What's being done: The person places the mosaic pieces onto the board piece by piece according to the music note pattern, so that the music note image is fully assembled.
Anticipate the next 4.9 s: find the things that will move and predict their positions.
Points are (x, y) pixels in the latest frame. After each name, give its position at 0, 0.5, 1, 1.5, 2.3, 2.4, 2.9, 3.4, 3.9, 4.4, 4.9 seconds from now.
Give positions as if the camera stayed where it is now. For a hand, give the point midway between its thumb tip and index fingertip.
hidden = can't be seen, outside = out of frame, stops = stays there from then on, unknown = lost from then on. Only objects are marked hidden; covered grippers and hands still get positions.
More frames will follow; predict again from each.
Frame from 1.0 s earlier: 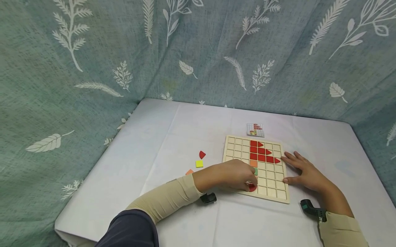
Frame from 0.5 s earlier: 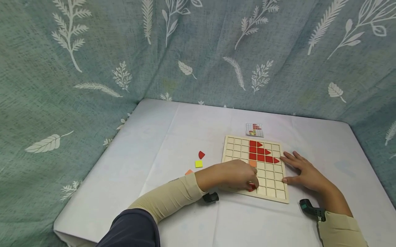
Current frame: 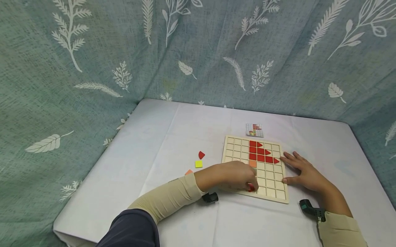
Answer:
red quarter-circle tile: (201, 155) (201, 155) (201, 155) (201, 155) (202, 155) (203, 154) (209, 154) (213, 154) (228, 160) (238, 164) (243, 168)
left hand: (244, 190) (238, 189) (212, 167) (193, 156) (194, 157) (197, 156) (201, 153) (206, 155) (221, 163) (231, 167) (237, 171)

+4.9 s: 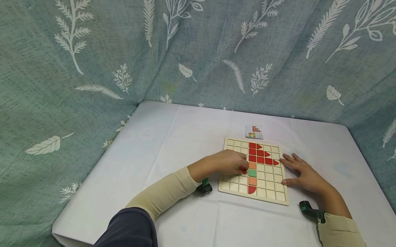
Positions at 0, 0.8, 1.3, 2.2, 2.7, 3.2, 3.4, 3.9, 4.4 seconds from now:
left hand: (237, 172) (236, 174) (238, 175) (234, 173) (231, 170) (216, 163) (209, 162) (196, 164) (191, 167)

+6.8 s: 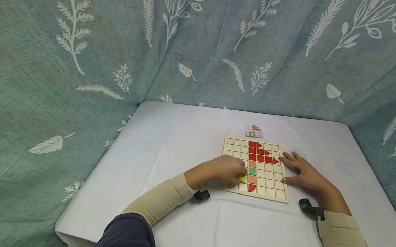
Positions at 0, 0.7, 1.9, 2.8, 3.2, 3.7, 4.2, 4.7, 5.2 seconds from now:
left hand: (233, 178) (236, 180) (233, 178) (245, 180) (246, 181) (241, 178) (226, 172) (203, 169) (198, 173)

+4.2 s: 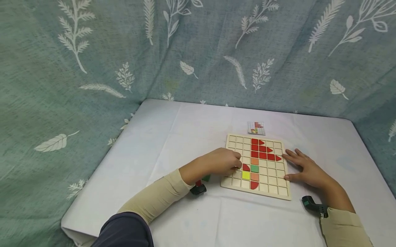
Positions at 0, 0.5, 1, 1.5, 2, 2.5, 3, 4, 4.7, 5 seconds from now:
yellow square tile: hidden (208, 172) (208, 171) (210, 169) (220, 171) (230, 175) (238, 181) (245, 182) stops
left hand: (228, 169) (205, 166) (200, 171) (202, 170) (211, 172) (221, 175) (230, 181) (237, 186) (235, 185) (236, 183)

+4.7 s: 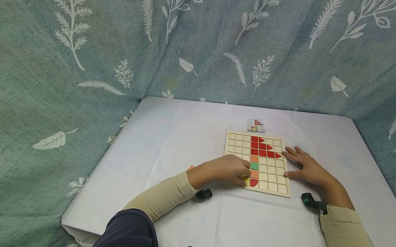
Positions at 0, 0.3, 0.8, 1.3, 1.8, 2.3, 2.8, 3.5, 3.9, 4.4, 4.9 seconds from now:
left hand: (235, 182) (236, 180) (236, 181) (234, 180) (238, 184) (237, 183) (221, 174) (198, 163) (189, 161) (187, 169) (188, 176)

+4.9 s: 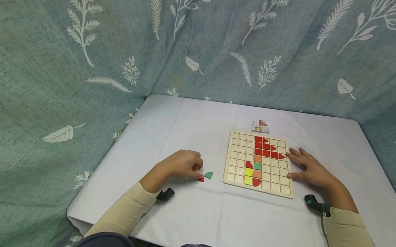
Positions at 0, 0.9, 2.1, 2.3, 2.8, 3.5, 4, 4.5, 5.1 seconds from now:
red quarter-circle tile: (201, 178) (205, 173) (218, 158) (223, 158) (232, 159) (238, 162) (240, 163) stops
left hand: (191, 173) (195, 174) (211, 160) (215, 159) (225, 161) (232, 163) (230, 163) (233, 164) (238, 163)

